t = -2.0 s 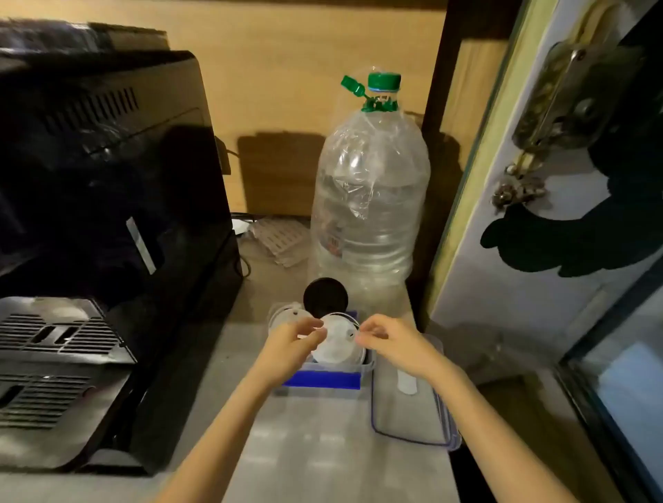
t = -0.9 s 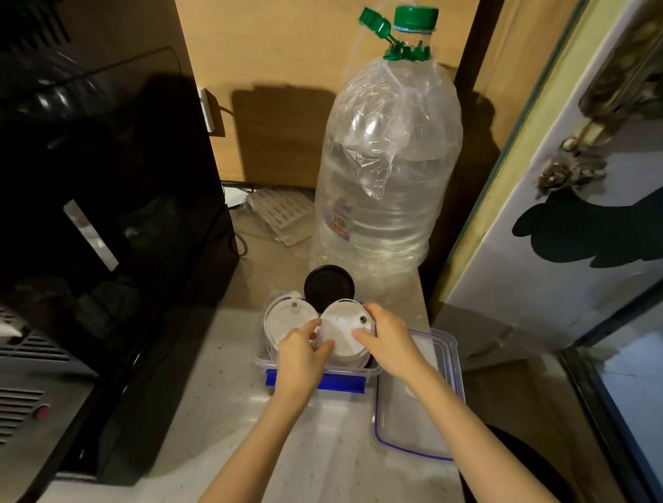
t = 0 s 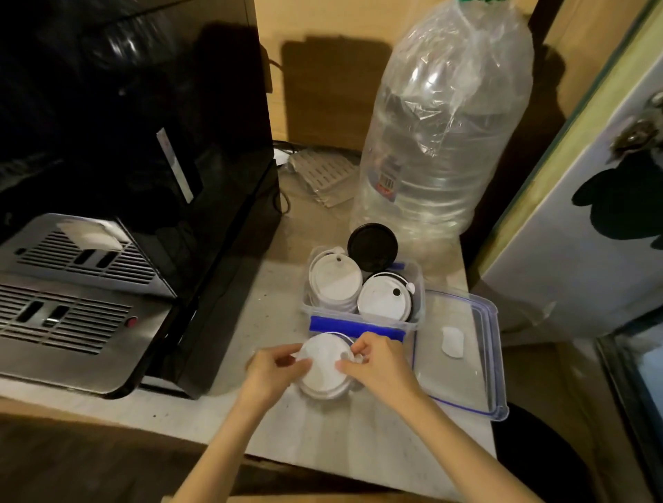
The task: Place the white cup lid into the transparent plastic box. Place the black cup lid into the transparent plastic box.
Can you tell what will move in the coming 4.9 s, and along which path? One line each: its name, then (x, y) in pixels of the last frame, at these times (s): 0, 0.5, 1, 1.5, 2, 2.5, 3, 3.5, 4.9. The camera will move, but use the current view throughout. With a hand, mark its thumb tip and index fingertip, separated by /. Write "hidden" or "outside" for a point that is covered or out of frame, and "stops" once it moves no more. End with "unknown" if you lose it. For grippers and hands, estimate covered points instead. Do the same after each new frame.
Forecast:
white cup lid: (384, 300) (384, 300) (386, 298) (389, 281) (328, 355) (325, 364) (327, 371) stops
black cup lid: (372, 247) (372, 247) (372, 247) (372, 247) (372, 247) (372, 247) (372, 247) (375, 249) (388, 295)
left hand: (313, 360)/(305, 343) (325, 332)/(319, 315) (380, 290)/(370, 278) (373, 282)/(368, 260) (310, 347)/(306, 327) (314, 360)/(305, 340) (328, 302)/(324, 284) (360, 251)/(354, 228) (381, 304)/(364, 297)
right hand: (336, 360)/(350, 351) (380, 326)/(379, 317) (396, 292)/(402, 277) (410, 280)/(413, 259) (345, 348)/(348, 339) (340, 350)/(343, 339) (385, 302)/(382, 296) (385, 254)/(395, 235) (393, 288)/(398, 275)

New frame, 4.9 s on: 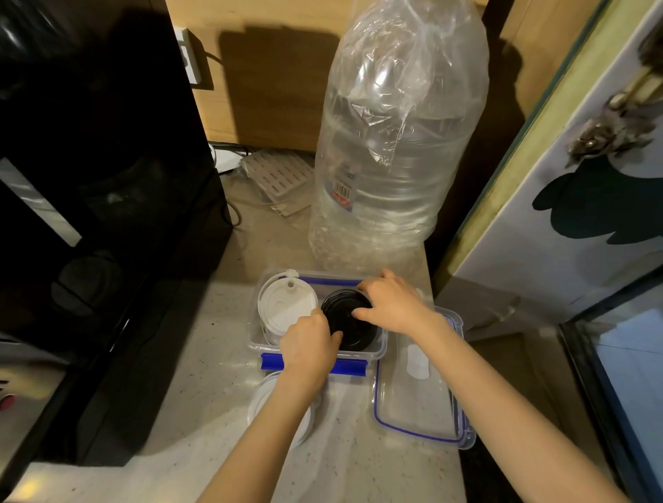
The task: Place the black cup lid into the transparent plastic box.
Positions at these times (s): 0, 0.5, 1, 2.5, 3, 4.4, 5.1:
left hand: (339, 328)/(322, 320) (340, 319)/(330, 312) (336, 322)/(330, 307) (348, 338)/(349, 292) (348, 341)/(341, 289) (343, 340)/(336, 276) (329, 331)/(333, 287)
right hand: (352, 309)/(358, 293) (350, 305)/(355, 295) (356, 298)/(356, 301) (357, 333)/(353, 290) (347, 344)/(349, 284) (358, 340)/(361, 284) (344, 346)/(349, 280)

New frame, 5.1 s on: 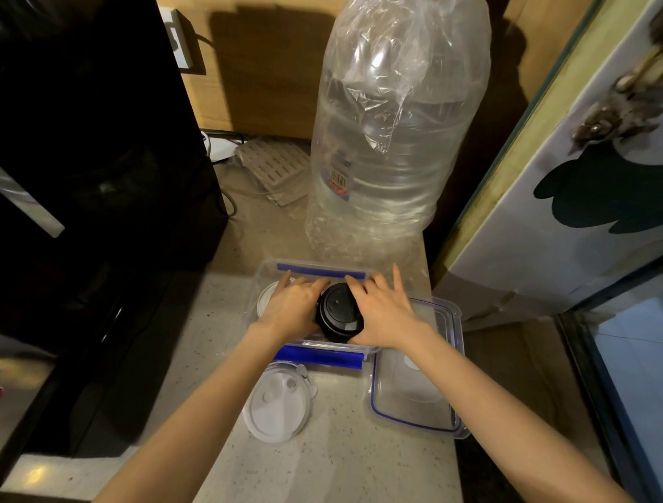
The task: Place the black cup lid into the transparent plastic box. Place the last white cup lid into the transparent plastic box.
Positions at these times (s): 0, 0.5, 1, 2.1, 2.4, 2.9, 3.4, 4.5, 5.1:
white cup lid: (278, 401) (278, 401) (278, 401) (278, 401) (278, 401) (277, 403) (271, 407) (283, 307) (277, 310)
left hand: (325, 322)/(329, 278) (322, 313)/(323, 293) (330, 322)/(322, 292) (327, 319)/(320, 291) (313, 310)/(307, 276) (287, 452)/(265, 363) (295, 446)/(264, 366) (295, 319)/(270, 279) (297, 312)/(275, 271)
right hand: (341, 336)/(345, 271) (335, 332)/(343, 284) (336, 330)/(345, 271) (343, 323)/(347, 280) (360, 284)/(361, 259) (284, 446)/(290, 371) (276, 442)/(286, 364) (296, 298)/(294, 275) (297, 287)/(291, 271)

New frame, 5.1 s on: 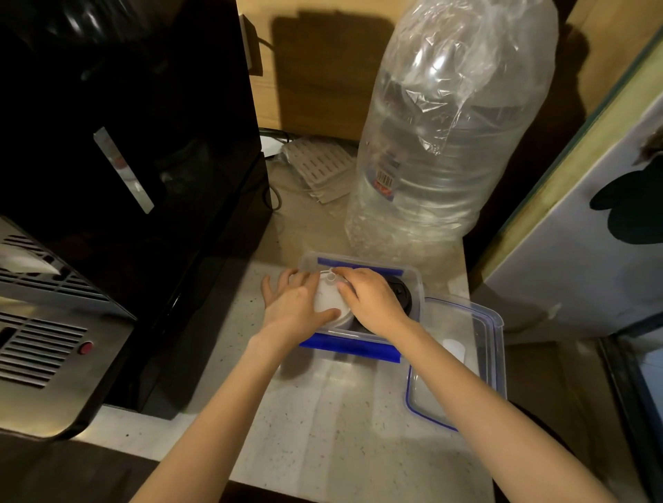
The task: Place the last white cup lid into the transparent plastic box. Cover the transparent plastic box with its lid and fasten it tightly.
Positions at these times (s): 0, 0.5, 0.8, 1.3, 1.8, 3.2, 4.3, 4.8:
white cup lid: (326, 298) (334, 320) stops
transparent plastic box with blue latches: (357, 306) (357, 306) (357, 306) (357, 306) (357, 306) (357, 306) (364, 337) (364, 336)
transparent box lid with blue rim: (456, 363) (456, 363) (458, 367) (496, 315) (376, 309) (366, 318) stops
left hand: (337, 304)/(318, 264) (366, 311)/(345, 260) (381, 345)/(378, 337) (391, 363)/(393, 354) (288, 277)/(296, 276) (310, 301)/(306, 282) (318, 399)/(331, 342) (329, 364)/(336, 328)
right hand: (340, 280)/(333, 265) (429, 282)/(427, 265) (491, 342)/(507, 349) (519, 283)/(514, 279) (373, 345)/(365, 315) (424, 316)/(435, 299) (383, 398)/(392, 339) (392, 380)/(392, 342)

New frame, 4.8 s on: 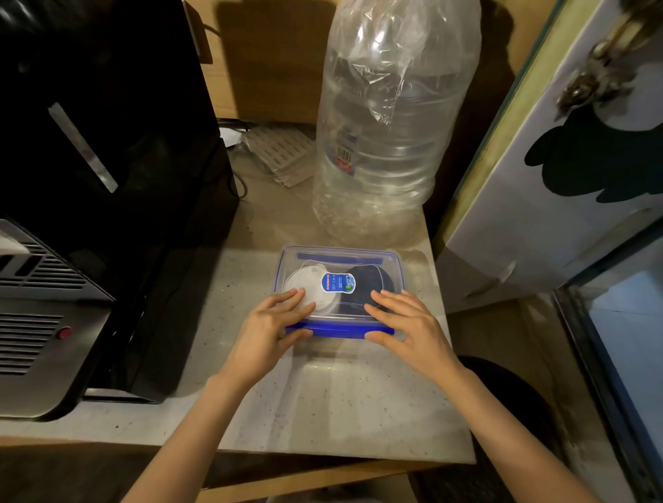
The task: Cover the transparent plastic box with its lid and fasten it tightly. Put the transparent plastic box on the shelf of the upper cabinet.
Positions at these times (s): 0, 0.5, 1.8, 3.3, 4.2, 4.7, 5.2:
white cup lid: (312, 291) (312, 291) (312, 291) (341, 241) hidden hidden hidden
transparent plastic box with blue latches: (340, 300) (340, 291) (340, 280) (354, 289) hidden hidden hidden
transparent box lid with blue rim: (340, 285) (339, 287) (338, 287) (350, 262) hidden hidden hidden
left hand: (310, 329)/(313, 296) (304, 256)/(301, 258) (306, 242)/(308, 244) (336, 325)/(307, 267) unknown
right hand: (368, 331)/(366, 302) (384, 258)/(384, 251) (380, 249)/(376, 242) (394, 302)/(403, 281) unknown

